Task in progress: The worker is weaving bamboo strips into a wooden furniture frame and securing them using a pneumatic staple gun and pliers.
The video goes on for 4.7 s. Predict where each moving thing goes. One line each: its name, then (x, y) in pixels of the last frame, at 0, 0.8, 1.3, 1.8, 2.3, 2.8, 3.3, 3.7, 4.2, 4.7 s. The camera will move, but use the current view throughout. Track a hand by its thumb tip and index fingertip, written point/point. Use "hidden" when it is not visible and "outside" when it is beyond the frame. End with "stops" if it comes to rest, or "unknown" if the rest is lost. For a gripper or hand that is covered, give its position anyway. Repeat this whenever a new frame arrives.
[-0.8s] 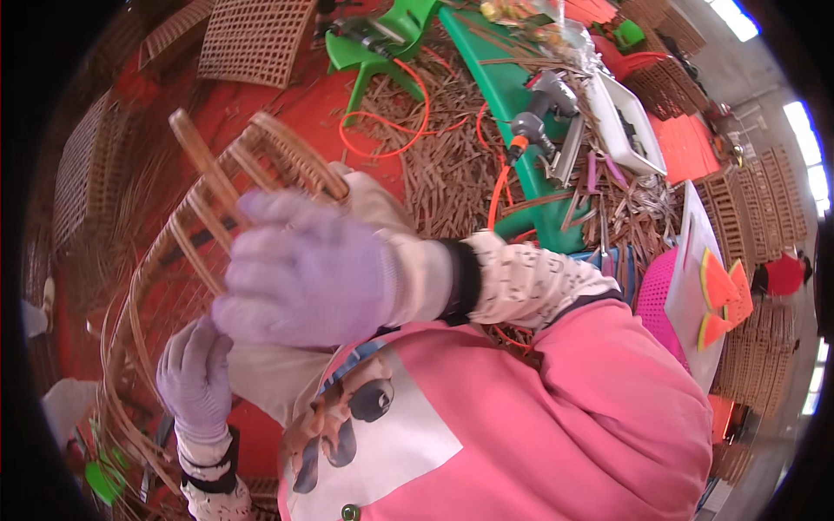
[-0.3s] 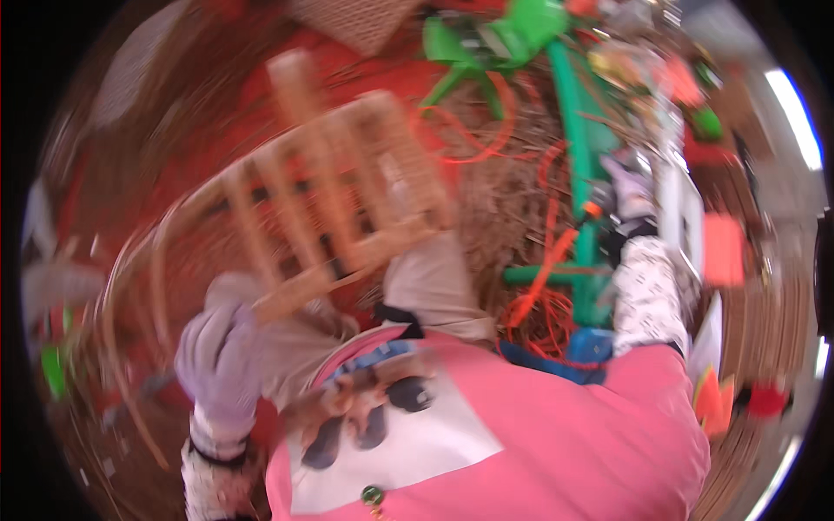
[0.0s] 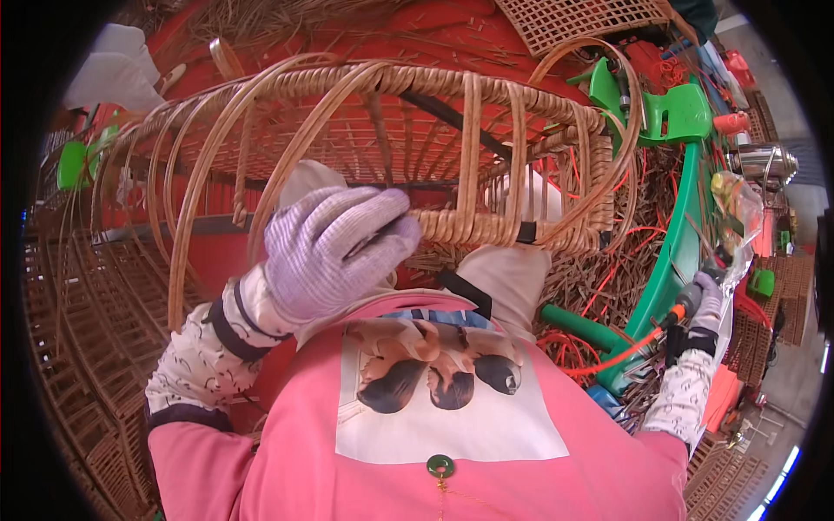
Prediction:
woven bamboo furniture frame: (352, 150) (272, 158) (277, 158) (246, 170) (229, 188) (270, 186) (317, 161) (331, 132) (338, 134) (307, 143)
grey pneumatic staple gun: (697, 289) (654, 214) (630, 220) (591, 205) (545, 258) (619, 278) (709, 250) hidden hidden hidden
left hand: (392, 242)/(405, 233) (391, 240)/(397, 226) (399, 241)/(403, 219) (395, 247)/(396, 230) (439, 248)/(442, 177) (439, 232)/(435, 197) (444, 227)/(433, 190) (419, 208)/(418, 168) (210, 364)/(204, 359) (162, 311)/(159, 307)
right hand: (700, 273)/(698, 273) (596, 391)/(604, 252) (561, 392)/(564, 310) (574, 374)/(566, 352) (569, 346)/(568, 304) (613, 336)/(607, 278) (696, 274)/(712, 261) (676, 234)/(691, 231) (582, 108)/(573, 78) (582, 150)/(607, 116)

